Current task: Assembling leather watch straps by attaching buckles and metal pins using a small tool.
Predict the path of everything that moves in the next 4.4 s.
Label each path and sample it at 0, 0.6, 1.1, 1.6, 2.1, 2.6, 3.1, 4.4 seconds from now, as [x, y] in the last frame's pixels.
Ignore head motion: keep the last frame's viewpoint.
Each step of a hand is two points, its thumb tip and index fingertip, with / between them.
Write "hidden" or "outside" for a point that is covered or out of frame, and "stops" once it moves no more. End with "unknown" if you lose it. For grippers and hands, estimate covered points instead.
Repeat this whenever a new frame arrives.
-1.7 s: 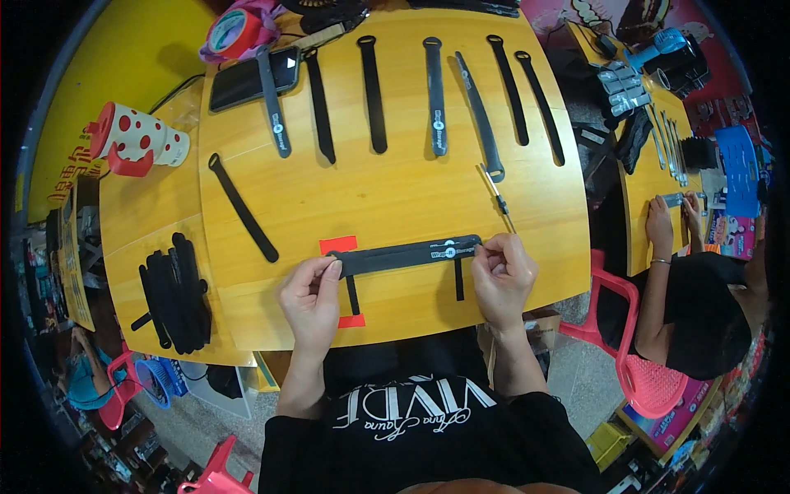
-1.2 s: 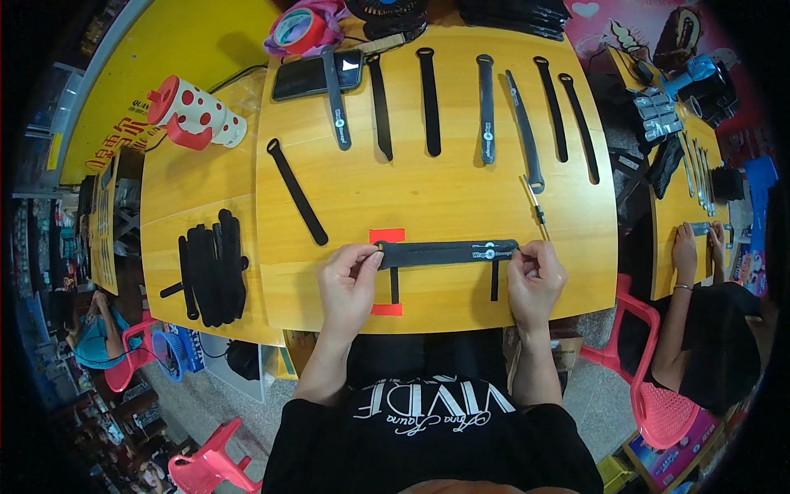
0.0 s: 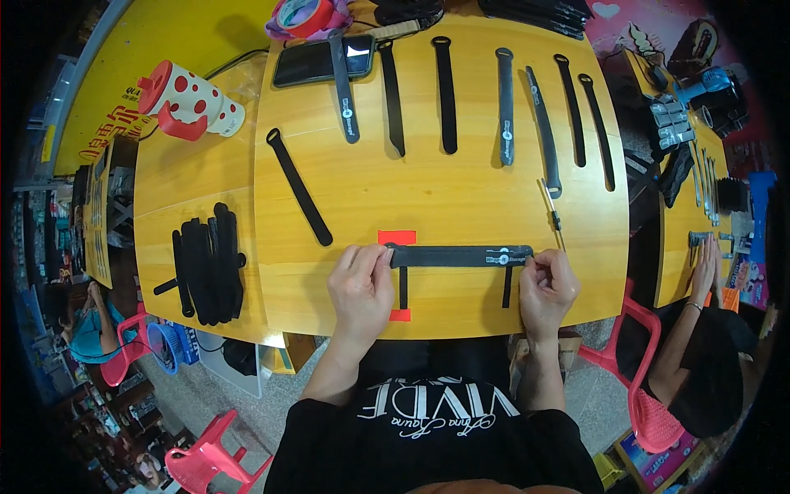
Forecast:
black and gray strap with white logo: [298, 186] [298, 186] [298, 186] [307, 174] [245, 193] [466, 382] [482, 307] [466, 267]
left hand: [386, 254]/[384, 252] [380, 265]/[379, 247] [383, 276]/[378, 248] [302, 148]/[274, 145] [244, 166]/[245, 175] [428, 374]/[443, 366] [401, 296]/[407, 286] [378, 265]/[377, 254]
right hand: [533, 260]/[537, 266] [529, 256]/[530, 259] [480, 292]/[506, 262] [518, 280]/[531, 266] [530, 283]/[539, 272] [500, 358]/[488, 342] [532, 310]/[530, 304] [531, 270]/[534, 266]

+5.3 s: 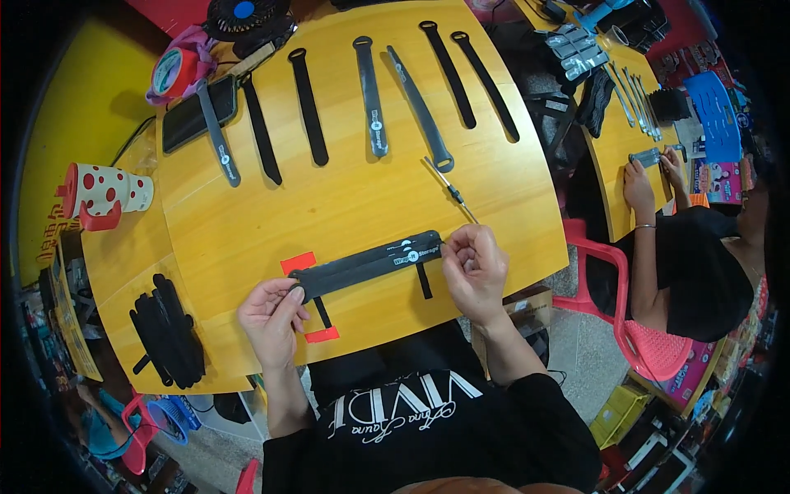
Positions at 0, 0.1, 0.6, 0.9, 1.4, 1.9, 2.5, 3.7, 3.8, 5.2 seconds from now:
black and gray strap with white logo: [372, 95] [372, 95] [372, 95] [372, 95] [372, 95] [372, 95] [372, 95] [372, 95] [372, 95] [317, 185]
right hand: [448, 247]/[454, 242] [448, 246]/[455, 242] [446, 246]/[453, 242] [446, 245]/[453, 241] [444, 245]/[452, 243] [452, 242]/[458, 241] [456, 241]/[460, 239] [455, 236]/[457, 241] [454, 236]/[455, 240] [403, 238]/[402, 222]

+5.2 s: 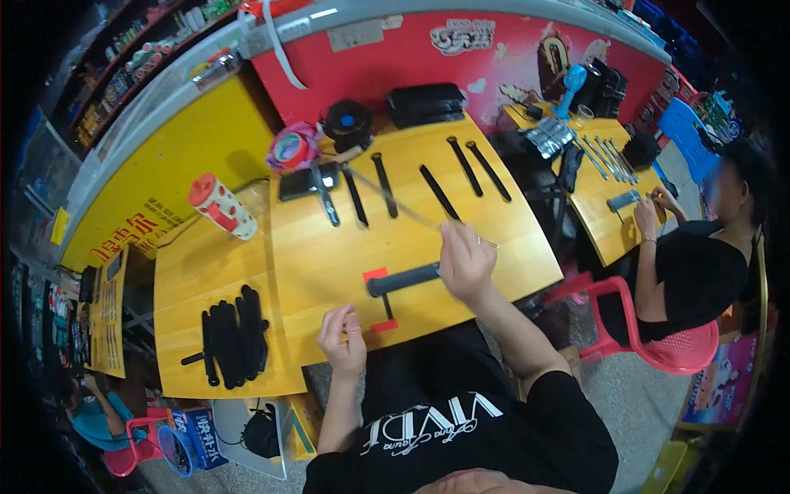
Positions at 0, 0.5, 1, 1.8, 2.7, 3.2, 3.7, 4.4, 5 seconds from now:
black and gray strap with white logo: [401, 206] [426, 321] [430, 324] [422, 288] stops
left hand: [358, 315]/[348, 301] [378, 310]/[381, 297] [383, 323]/[382, 321] [370, 310]/[369, 305] [372, 311]/[370, 303] [372, 310]/[371, 303] [372, 310]/[371, 303] [380, 304]/[377, 302] [380, 305]/[370, 298]
right hand: [444, 241]/[443, 227] [479, 335]/[473, 332] [490, 330]/[482, 325] [475, 278]/[473, 273] [477, 275]/[479, 274] [477, 275]/[479, 274] [476, 275]/[477, 273] [481, 273]/[482, 272] [481, 274]/[484, 273]

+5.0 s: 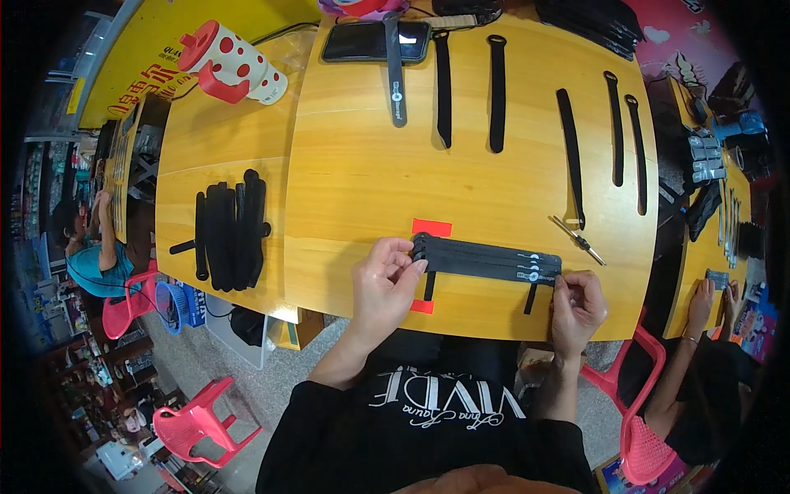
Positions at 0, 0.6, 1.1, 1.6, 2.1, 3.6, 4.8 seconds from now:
black and gray strap with white logo: [573, 157] [573, 157] [573, 157] [573, 157] [573, 157] [555, 143] [505, 356]
left hand: [421, 262]/[412, 247] [422, 266]/[416, 251] [412, 261]/[409, 252] [417, 260]/[413, 259] [419, 270]/[420, 251] [402, 286]/[397, 272] [424, 319]/[434, 320]
right hand: [560, 280]/[565, 285] [561, 286]/[565, 290] [556, 283]/[561, 288] [560, 282]/[563, 287] [563, 270]/[565, 274] [577, 188]/[585, 192] [550, 345]/[552, 341]

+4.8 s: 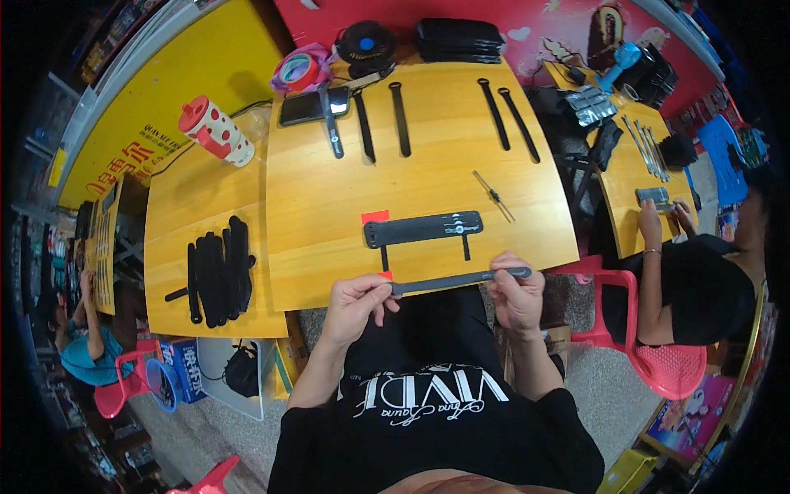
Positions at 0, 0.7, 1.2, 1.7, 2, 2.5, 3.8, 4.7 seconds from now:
black and gray strap with white logo: [454, 282] [427, 245] stops
left hand: [386, 286]/[395, 285] [369, 256]/[369, 252] [365, 257]/[364, 252] [365, 257]/[364, 252] [364, 257]/[363, 252] [364, 257]/[363, 253] [372, 251]/[369, 255] [366, 245]/[364, 247]
right hand: [495, 273]/[493, 267] [484, 243]/[486, 240] [484, 242]/[486, 238] [482, 240]/[493, 233] [483, 240]/[492, 233] [481, 238]/[488, 233] [488, 238]/[494, 234] [488, 228]/[491, 233]

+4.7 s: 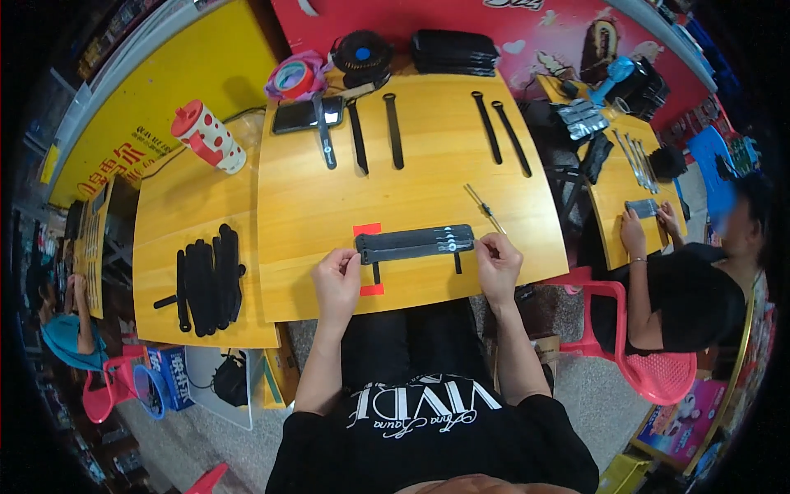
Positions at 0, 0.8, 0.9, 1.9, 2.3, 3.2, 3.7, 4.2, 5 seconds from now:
black and gray strap with white logo: [394, 130] [394, 130] [394, 130] [402, 294] [441, 324] [417, 264] stops
left hand: [357, 257]/[355, 258] [377, 279]/[373, 259] [372, 277]/[367, 258] [385, 316]/[371, 286] [418, 335]/[414, 328] [358, 275]/[355, 264] stops
right hand: [479, 241]/[482, 246] [568, 256]/[589, 237] [587, 254]/[603, 234] [445, 324]/[425, 313] [477, 319]/[473, 313] [476, 265]/[477, 259] [480, 259]/[480, 255] stops

